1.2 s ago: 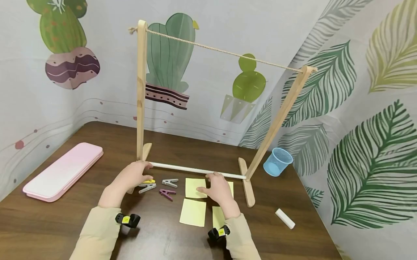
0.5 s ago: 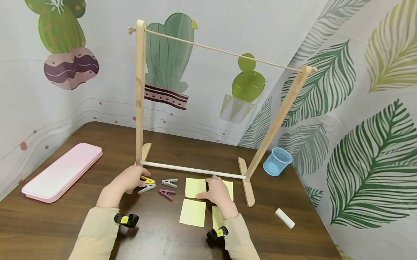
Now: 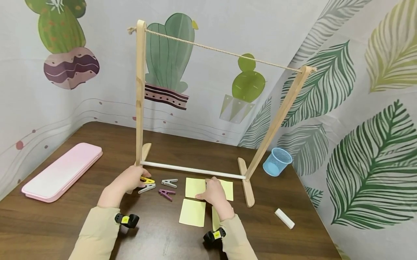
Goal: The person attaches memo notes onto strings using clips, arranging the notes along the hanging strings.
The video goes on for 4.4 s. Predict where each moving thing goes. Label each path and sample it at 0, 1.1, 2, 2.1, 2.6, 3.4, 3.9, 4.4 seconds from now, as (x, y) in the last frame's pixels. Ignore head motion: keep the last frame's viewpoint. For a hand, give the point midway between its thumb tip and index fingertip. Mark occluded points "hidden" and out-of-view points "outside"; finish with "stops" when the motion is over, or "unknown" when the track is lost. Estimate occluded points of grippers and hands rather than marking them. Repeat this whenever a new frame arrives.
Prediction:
yellow clothespin: (148, 180) (148, 181) (148, 180) (147, 180) (150, 177) (149, 177) (150, 172) (159, 168)
yellow memo note: (195, 188) (195, 187) (196, 182) (196, 182) (196, 182) (196, 180) (195, 180) (192, 178)
left hand: (148, 183) (148, 184) (147, 182) (147, 182) (151, 180) (152, 180) (154, 173) (162, 167)
right hand: (201, 190) (201, 185) (202, 188) (202, 188) (201, 186) (200, 185) (199, 184) (196, 182)

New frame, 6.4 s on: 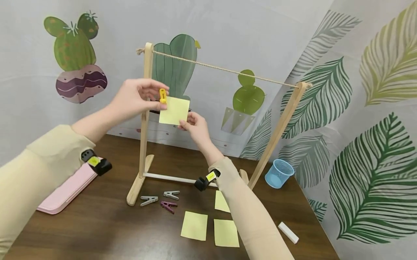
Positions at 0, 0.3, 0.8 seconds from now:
yellow clothespin: (163, 96) (164, 70) (166, 36)
yellow memo note: (174, 111) (172, 97) (168, 79)
left hand: (168, 98) (169, 67) (169, 29)
right hand: (180, 119) (178, 105) (174, 90)

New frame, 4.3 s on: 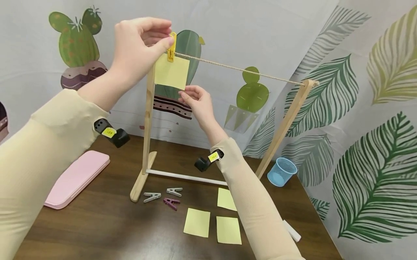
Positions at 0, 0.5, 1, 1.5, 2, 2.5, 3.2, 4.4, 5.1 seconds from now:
left hand: (173, 32) (185, 89) (184, 133) (184, 167) (181, 179) (182, 186) (181, 192) stops
right hand: (182, 91) (196, 108) (213, 139) (226, 167) (231, 180) (236, 189) (236, 196) (236, 198) (234, 202)

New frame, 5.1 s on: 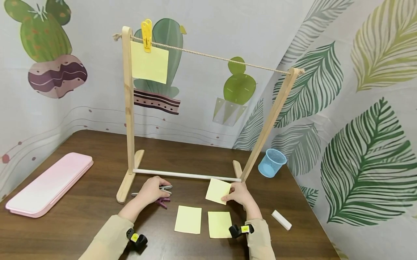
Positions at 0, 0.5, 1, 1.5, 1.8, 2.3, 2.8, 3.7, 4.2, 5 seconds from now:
gray clothespin: (166, 189) (166, 189) (165, 188) (165, 187) (169, 183) (171, 172) (175, 150) (189, 87) (192, 44) (187, 33)
yellow memo note: (218, 191) (216, 189) (213, 185) (210, 182) (209, 175) (203, 154) (197, 127) (191, 94) (186, 81) (186, 74)
left hand: (170, 192) (170, 192) (170, 191) (170, 190) (173, 186) (176, 176) (181, 154) (193, 87) (196, 44) (191, 23)
right hand: (224, 197) (224, 198) (219, 193) (217, 190) (215, 183) (208, 161) (201, 136) (194, 101) (191, 90) (191, 85)

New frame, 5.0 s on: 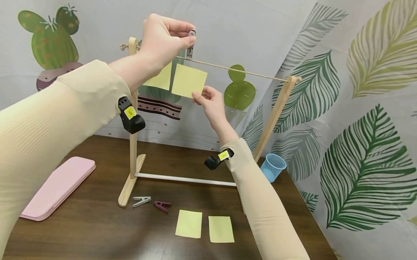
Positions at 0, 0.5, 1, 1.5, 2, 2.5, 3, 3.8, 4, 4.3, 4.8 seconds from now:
gray clothespin: (191, 43) (190, 49) (191, 53) (191, 55) (192, 55) stops
left hand: (195, 33) (195, 38) (195, 44) (196, 46) (196, 45) (196, 47) (193, 47) (189, 96) (182, 111) (167, 132) (161, 170)
right hand: (193, 91) (193, 89) (194, 87) (195, 86) (195, 86) (195, 88) (195, 90) (198, 115) (196, 132) (192, 158) (186, 194)

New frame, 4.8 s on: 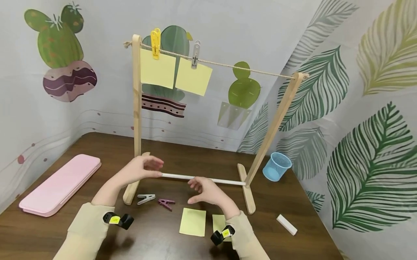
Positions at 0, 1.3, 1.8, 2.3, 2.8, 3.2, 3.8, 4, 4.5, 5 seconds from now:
white clothespin: (147, 199) (149, 198) (148, 199) (152, 193) (156, 187) stops
yellow memo note: (193, 222) (189, 214) (190, 213) (190, 211) (191, 205) (191, 206) (189, 204) (188, 203) (186, 201) (186, 192)
left hand: (163, 168) (148, 204) (146, 204) (151, 197) (156, 190) stops
right hand: (189, 193) (187, 204) (192, 208) (192, 208) (193, 205) (192, 209) (190, 210) (190, 210) (191, 208) (194, 193)

